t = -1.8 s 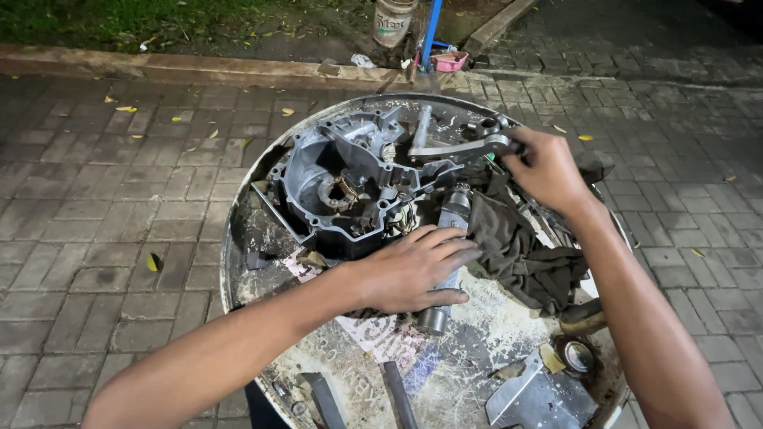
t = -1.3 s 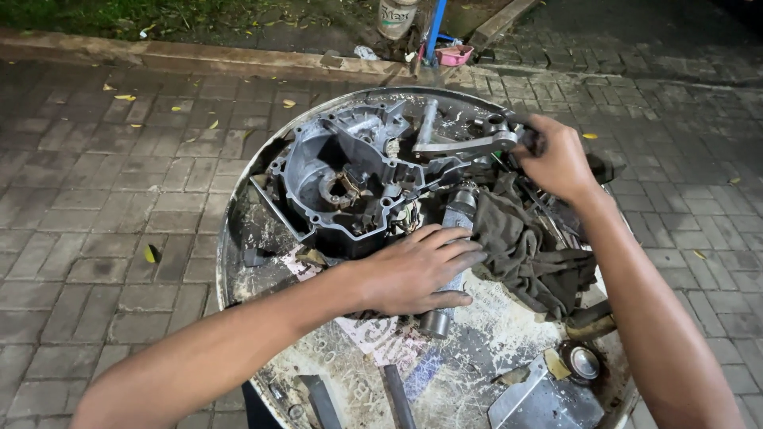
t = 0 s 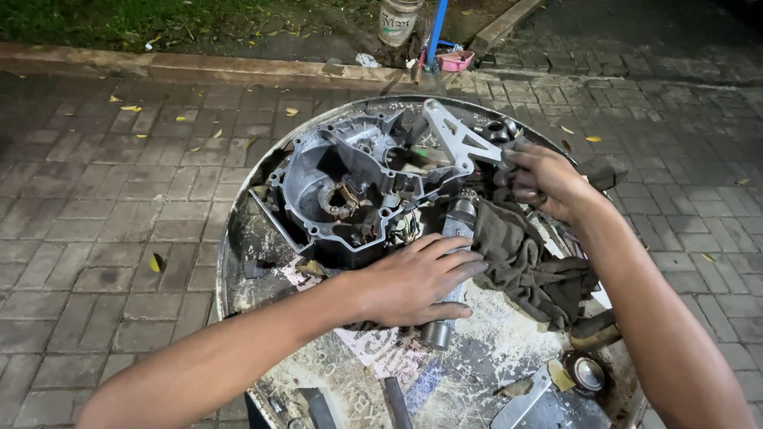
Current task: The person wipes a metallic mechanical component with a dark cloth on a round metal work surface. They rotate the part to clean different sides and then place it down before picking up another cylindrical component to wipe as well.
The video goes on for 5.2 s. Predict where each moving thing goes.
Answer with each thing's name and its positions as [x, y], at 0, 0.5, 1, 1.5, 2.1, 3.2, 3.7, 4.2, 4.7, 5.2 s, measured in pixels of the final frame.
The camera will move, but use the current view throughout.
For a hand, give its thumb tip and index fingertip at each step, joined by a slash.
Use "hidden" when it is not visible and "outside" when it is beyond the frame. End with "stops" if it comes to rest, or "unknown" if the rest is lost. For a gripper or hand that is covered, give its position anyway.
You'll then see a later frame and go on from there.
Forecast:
steel universal joint yoke: [501, 130] [501, 130] [501, 130] [501, 130] [493, 139] [522, 204] [466, 255] [457, 252] [460, 299] [465, 299]
left hand: [470, 317]/[470, 272] [470, 317]/[471, 273] [472, 318]/[471, 273] [472, 316]/[476, 273] [468, 313]/[479, 270] [462, 244]/[475, 223] [472, 257]/[464, 243] [465, 260]/[450, 248] [492, 329]/[468, 293] [483, 329]/[474, 297]
right hand: [510, 152]/[505, 148] [496, 172]/[496, 161] [492, 180]/[492, 159] [529, 156]/[536, 140] [506, 155]/[507, 135] [544, 164]/[503, 196] [502, 216]/[469, 254] [490, 226]/[454, 249] [483, 278]/[456, 289] [533, 148]/[503, 164]

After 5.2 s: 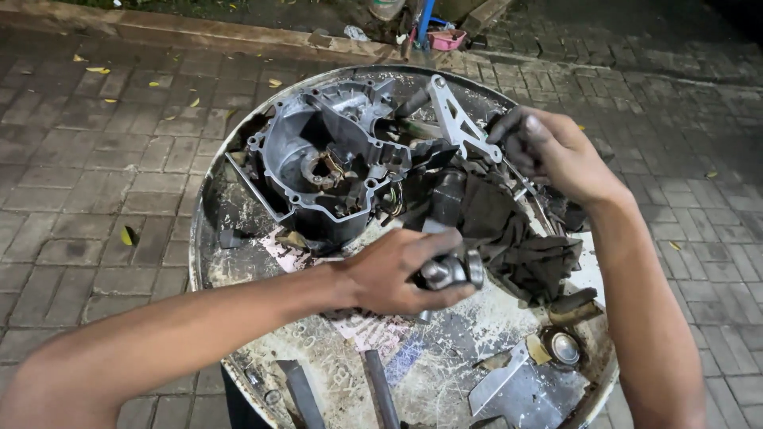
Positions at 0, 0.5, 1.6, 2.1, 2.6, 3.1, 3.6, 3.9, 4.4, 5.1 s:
steel universal joint yoke: [451, 271] [483, 308] [488, 293] [487, 287] [480, 294] [490, 300] [488, 298] stops
small dark wiping scrap: hidden hidden hidden hidden [520, 293] [515, 304] [526, 303] [533, 294] [534, 306] [533, 271]
left hand: [467, 302]/[459, 271] [493, 335]/[492, 299] [502, 316]/[489, 283] [494, 305]/[486, 277] [499, 326]/[487, 266] [506, 337]/[499, 266] [488, 323]/[500, 264] [490, 324]/[500, 266] [487, 321]/[498, 264] [482, 326]/[472, 297]
right hand: [527, 120]/[494, 137] [525, 153]/[521, 120] [492, 166]/[493, 140] [494, 163]/[492, 133] [521, 294]/[525, 275] [517, 324]/[509, 299] [532, 316]/[529, 287] [542, 304]/[534, 280] [537, 309]/[536, 294] [549, 250]/[529, 241]

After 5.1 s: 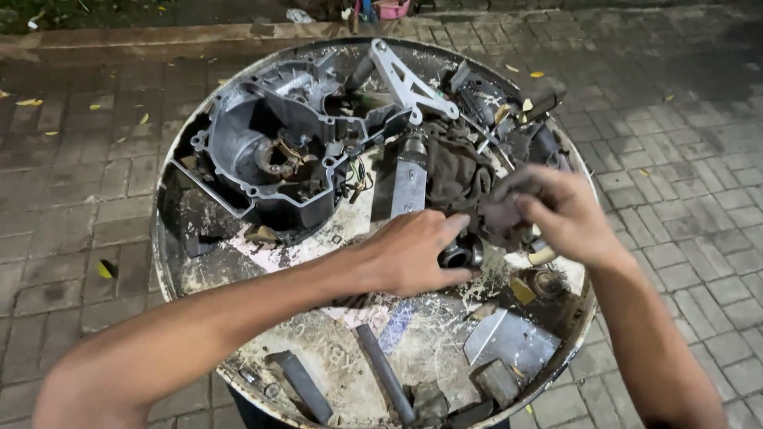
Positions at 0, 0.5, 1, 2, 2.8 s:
small dark wiping scrap: [502, 219] [501, 231] [501, 238] [485, 253] [505, 234]
left hand: [464, 282]/[450, 257] [462, 274]/[469, 222] [462, 274]/[474, 215] [462, 275]/[472, 221] [464, 274]/[467, 218]
right hand: [513, 195]/[494, 191] [504, 235]/[499, 213] [495, 238]/[497, 241] [485, 271]/[478, 249] [510, 243]/[496, 230]

